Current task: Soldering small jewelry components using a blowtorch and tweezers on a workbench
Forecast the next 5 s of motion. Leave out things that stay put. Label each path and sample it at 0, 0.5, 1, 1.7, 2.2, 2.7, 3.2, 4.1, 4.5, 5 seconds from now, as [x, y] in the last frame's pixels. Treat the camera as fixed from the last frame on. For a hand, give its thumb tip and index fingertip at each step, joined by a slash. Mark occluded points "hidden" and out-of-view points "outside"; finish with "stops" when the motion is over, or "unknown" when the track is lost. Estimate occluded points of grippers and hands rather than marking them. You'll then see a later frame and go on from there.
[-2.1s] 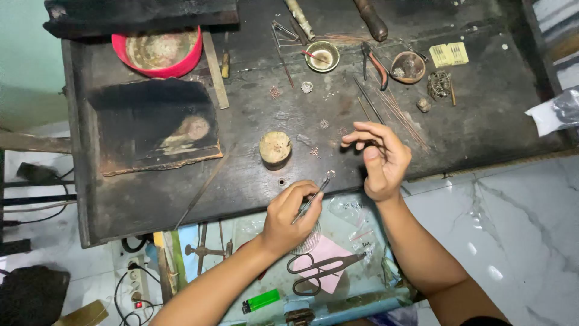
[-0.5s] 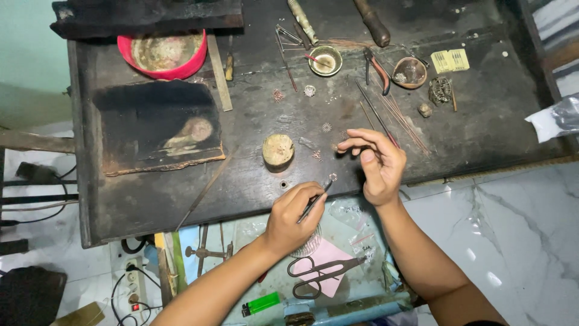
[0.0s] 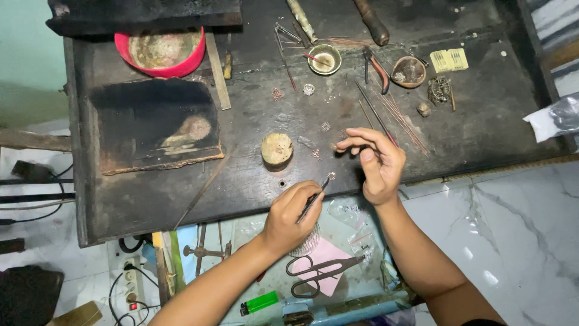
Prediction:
metal tweezers: [313, 200] [311, 198] [314, 198] [312, 198] [300, 184] [300, 182] [299, 179] [291, 186] [290, 206] [284, 232]
left hand: [323, 193]/[323, 190] [321, 191]/[319, 187] [323, 190]/[323, 187] [323, 190]/[322, 187] [309, 176]/[308, 172] [308, 173]/[306, 170] [308, 172]/[308, 167] [300, 178]/[300, 175] [302, 198]/[301, 198] [298, 230]/[297, 220]
right hand: [366, 149]/[346, 132] [366, 149]/[347, 133] [365, 149]/[346, 132] [366, 148]/[347, 132] [365, 149]/[345, 134] [360, 151]/[342, 137] [357, 151]/[340, 138] [329, 154]/[327, 144] [325, 174]/[321, 163] [330, 202]/[332, 188]

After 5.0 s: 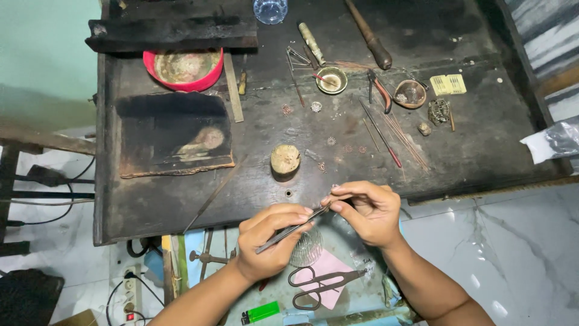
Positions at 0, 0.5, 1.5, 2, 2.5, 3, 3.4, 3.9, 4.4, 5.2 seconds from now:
metal tweezers: [291, 229] [292, 241] [289, 239] [286, 236] [285, 236] [295, 217] [313, 206] stops
left hand: [304, 229]/[304, 218] [309, 238]/[302, 230] [306, 237]/[300, 228] [307, 238]/[301, 229] [308, 234]/[303, 227] [320, 209]/[312, 211] [324, 195]/[321, 197] [326, 194]/[323, 197] stops
right hand: [334, 206]/[336, 192] [340, 216]/[344, 200] [337, 222]/[344, 206] [338, 222]/[346, 202] [332, 222]/[341, 201] [363, 155]/[360, 148] [357, 147]/[354, 141] stops

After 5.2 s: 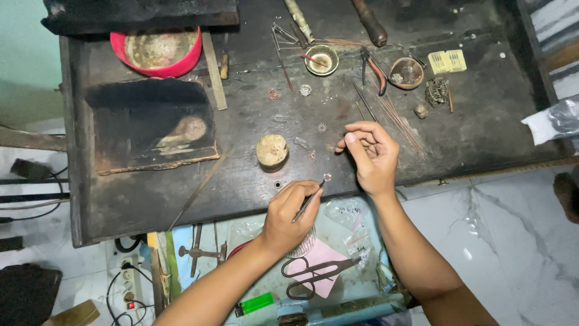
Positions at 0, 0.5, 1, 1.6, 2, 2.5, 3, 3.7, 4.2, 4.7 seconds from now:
metal tweezers: [308, 202] [308, 200] [308, 198] [306, 198] [295, 206] [271, 191] [295, 184] [296, 184] [286, 236] [284, 246]
left hand: [321, 189]/[318, 193] [320, 189]/[318, 191] [319, 189]/[318, 189] [319, 189]/[317, 191] [310, 193]/[308, 192] [280, 183]/[277, 179] [304, 178]/[303, 178] [304, 176]/[303, 176] [299, 226]/[295, 221] [302, 234]/[296, 232]
right hand: [348, 135]/[347, 128] [348, 136]/[347, 128] [348, 136]/[347, 128] [349, 136]/[346, 129] [322, 155]/[321, 151] [317, 161]/[318, 157] [323, 157]/[321, 155] [323, 157]/[322, 154] [332, 192]/[326, 179] [331, 200]/[332, 187]

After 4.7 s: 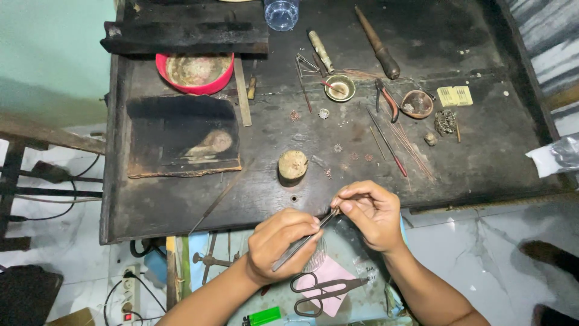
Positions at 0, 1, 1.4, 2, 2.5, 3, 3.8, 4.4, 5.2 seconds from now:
metal tweezers: [303, 241] [297, 244] [296, 240] [291, 232] [286, 229] [292, 229] [286, 224] [288, 230] [291, 220]
left hand: [319, 232]/[315, 228] [325, 236]/[320, 231] [325, 232]/[316, 231] [317, 229]/[309, 227] [313, 224]/[307, 223] [319, 224]/[315, 222] [308, 218]/[304, 216] [316, 225]/[306, 227] [316, 222]/[306, 217]

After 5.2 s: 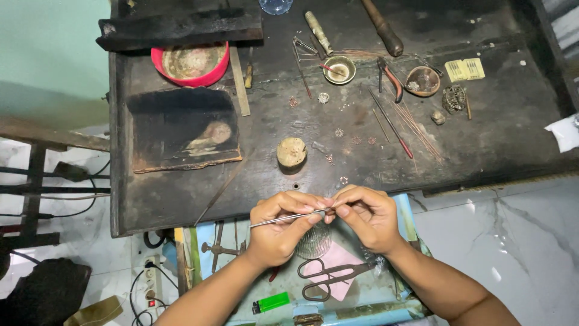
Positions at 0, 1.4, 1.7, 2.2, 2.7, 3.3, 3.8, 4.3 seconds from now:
metal tweezers: [289, 218] [321, 199] [321, 199] [320, 198] [319, 197] [321, 199] [327, 200] [333, 203]
left hand: [316, 220]/[305, 216] [334, 185]/[332, 197] [335, 185]/[333, 197] [334, 183]/[332, 194] [331, 183]/[331, 196] [333, 183]/[331, 197] [338, 185]/[336, 199] [343, 187]/[338, 199]
right hand: [339, 210]/[337, 207] [347, 187]/[345, 184] [345, 187]/[344, 185] stops

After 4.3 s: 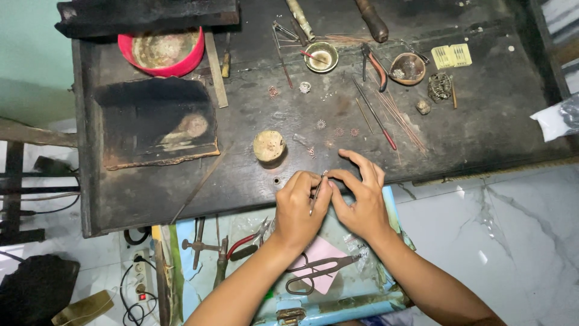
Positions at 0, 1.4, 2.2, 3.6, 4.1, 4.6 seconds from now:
metal tweezers: [316, 196] [323, 201] [330, 204] [332, 197] [334, 190] [327, 197]
small ring-shaped jewelry piece: [326, 173] [341, 170] stops
left hand: [326, 179]/[321, 191] [321, 225]/[329, 222] [325, 229]/[333, 228] [325, 222]/[334, 222] [326, 216]/[336, 214] [321, 219]/[330, 218]
right hand: [329, 183]/[326, 176] [357, 176]/[353, 163] [362, 177]/[349, 159] [363, 178]/[355, 153] [363, 178]/[358, 153] [367, 176]/[360, 157]

